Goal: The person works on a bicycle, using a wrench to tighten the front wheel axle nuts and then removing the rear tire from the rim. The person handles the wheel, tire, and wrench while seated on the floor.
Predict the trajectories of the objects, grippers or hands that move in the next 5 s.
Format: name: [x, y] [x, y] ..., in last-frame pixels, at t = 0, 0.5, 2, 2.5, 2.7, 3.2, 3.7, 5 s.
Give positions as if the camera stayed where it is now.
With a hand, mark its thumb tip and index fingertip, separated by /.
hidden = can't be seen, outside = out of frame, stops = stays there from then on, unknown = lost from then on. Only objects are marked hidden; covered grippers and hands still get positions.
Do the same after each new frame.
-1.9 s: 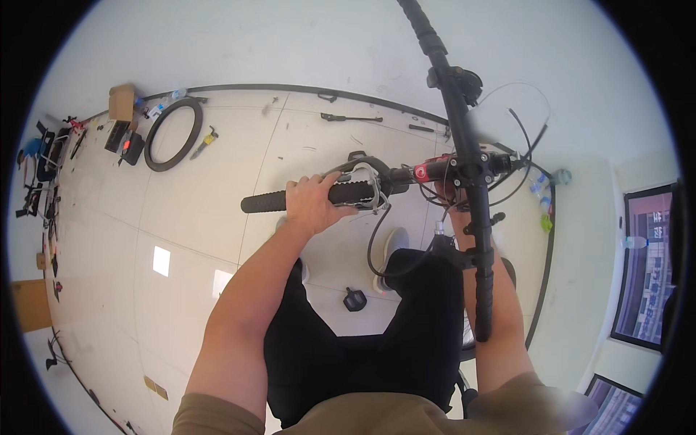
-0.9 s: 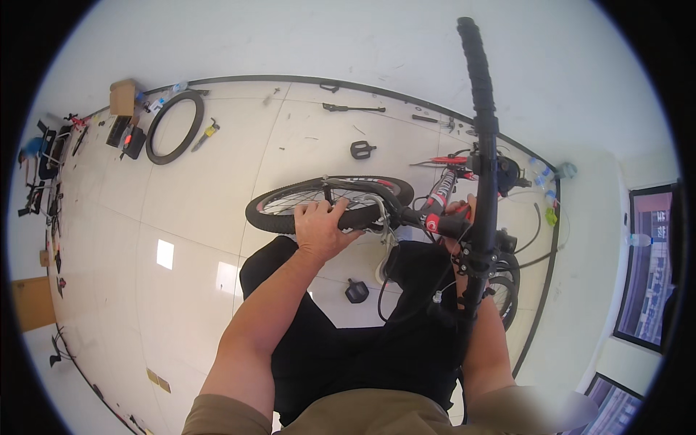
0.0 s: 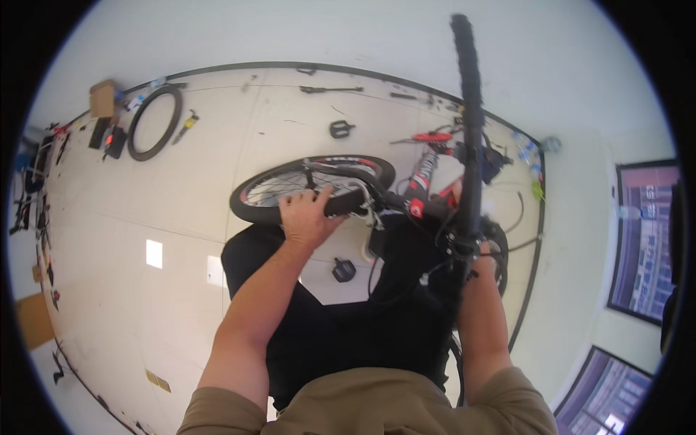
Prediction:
black and red bicycle: [408, 202] [412, 208] [376, 204] stops
left hand: [344, 217]/[331, 188] [344, 220]/[332, 190] [363, 191]/[361, 189] stops
right hand: [448, 200]/[443, 194] [447, 198]/[444, 199] [323, 157]/[325, 156] [321, 165]/[319, 164] [319, 165]/[321, 165] [331, 158]/[325, 159] [336, 158]/[331, 163] [333, 161]/[322, 162]

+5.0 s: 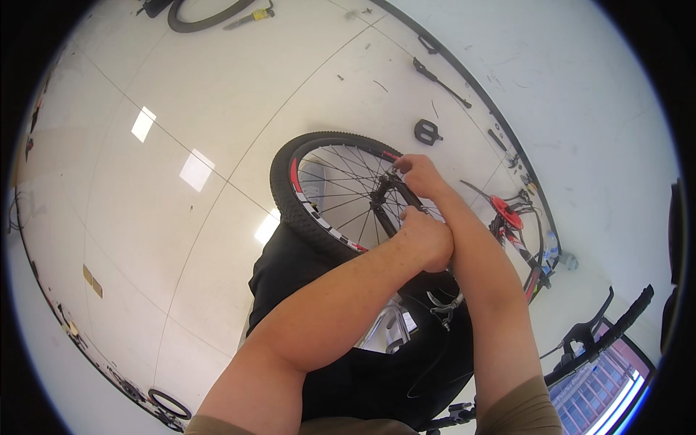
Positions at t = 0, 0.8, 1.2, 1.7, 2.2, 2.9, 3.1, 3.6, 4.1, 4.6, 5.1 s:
right hand: [410, 174]/[395, 164] [407, 176]/[393, 168] [407, 176]/[396, 169] [407, 176]/[397, 167] [409, 176]/[397, 167] [398, 172]/[391, 168] [396, 171]/[391, 168] stops

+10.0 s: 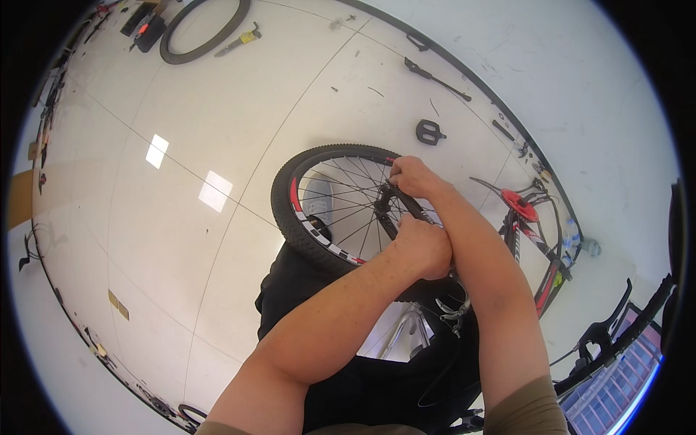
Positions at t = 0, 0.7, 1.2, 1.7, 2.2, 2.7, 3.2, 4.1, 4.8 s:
black and red bicycle: [446, 285] [445, 285] [446, 286] [445, 285] [444, 286] [444, 286] [444, 288] [460, 274] [460, 233]
left hand: [441, 263]/[433, 254] [441, 261]/[433, 251] [441, 262]/[432, 254] [441, 262]/[432, 253] [439, 262]/[431, 254] [439, 261]/[432, 254] [444, 264]/[434, 252] [410, 245]/[402, 216] [362, 248]/[378, 228]
right hand: [393, 180]/[394, 177] [392, 180]/[389, 178] [391, 179]/[392, 178] [391, 180]/[391, 177] [391, 180]/[393, 178] [392, 179]/[391, 177] [394, 171]/[401, 168] [421, 310]/[430, 275] [539, 407]/[542, 397]

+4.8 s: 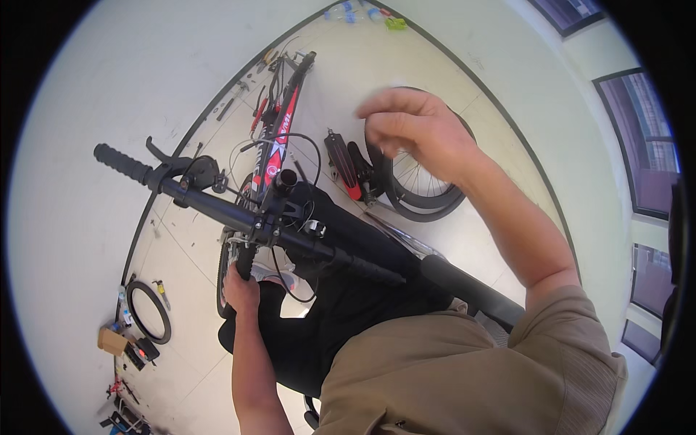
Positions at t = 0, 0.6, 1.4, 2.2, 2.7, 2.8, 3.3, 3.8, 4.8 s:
black and red bicycle: [261, 190] [262, 196] hidden [273, 202] [269, 203] [276, 193] [267, 204] [250, 216] [259, 226]
metal wrench: hidden [375, 208] [378, 211] [376, 209] [373, 95] [388, 44] [206, 272] [212, 223] [238, 221]
left hand: [247, 276]/[237, 263] [234, 264]/[223, 258] unknown
right hand: [376, 136]/[362, 130] [382, 219]/[377, 215] [377, 214]/[377, 208] [380, 211]/[383, 208] [368, 117]/[372, 93] [365, 84]/[361, 59] [211, 286]/[219, 281] [213, 233]/[217, 221] [236, 218]/[234, 221]

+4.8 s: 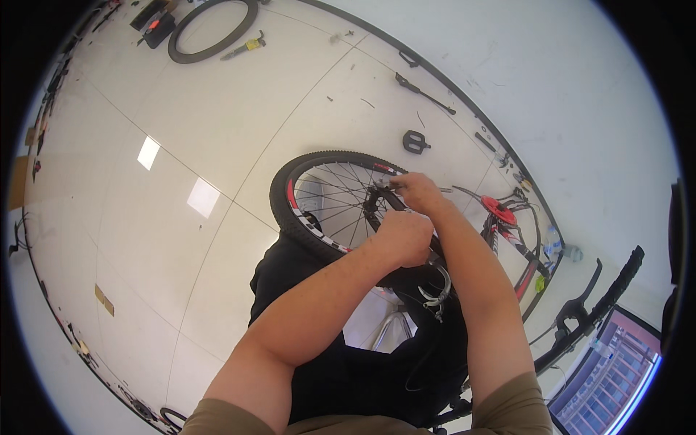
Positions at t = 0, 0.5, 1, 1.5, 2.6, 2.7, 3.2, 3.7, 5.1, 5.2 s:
metal wrench: [389, 186] [394, 186] [393, 187] [392, 186] [395, 188] [391, 188] [395, 191] [363, 162] [405, 185] [406, 182]
right hand: [399, 189]/[392, 183] [400, 192]/[397, 184] [404, 193]/[399, 186] [402, 190]/[398, 184] [409, 197]/[400, 187] [406, 196]/[399, 187] [414, 198]/[407, 192] [366, 169]/[359, 166] [423, 182]/[418, 181] [426, 175]/[419, 177]

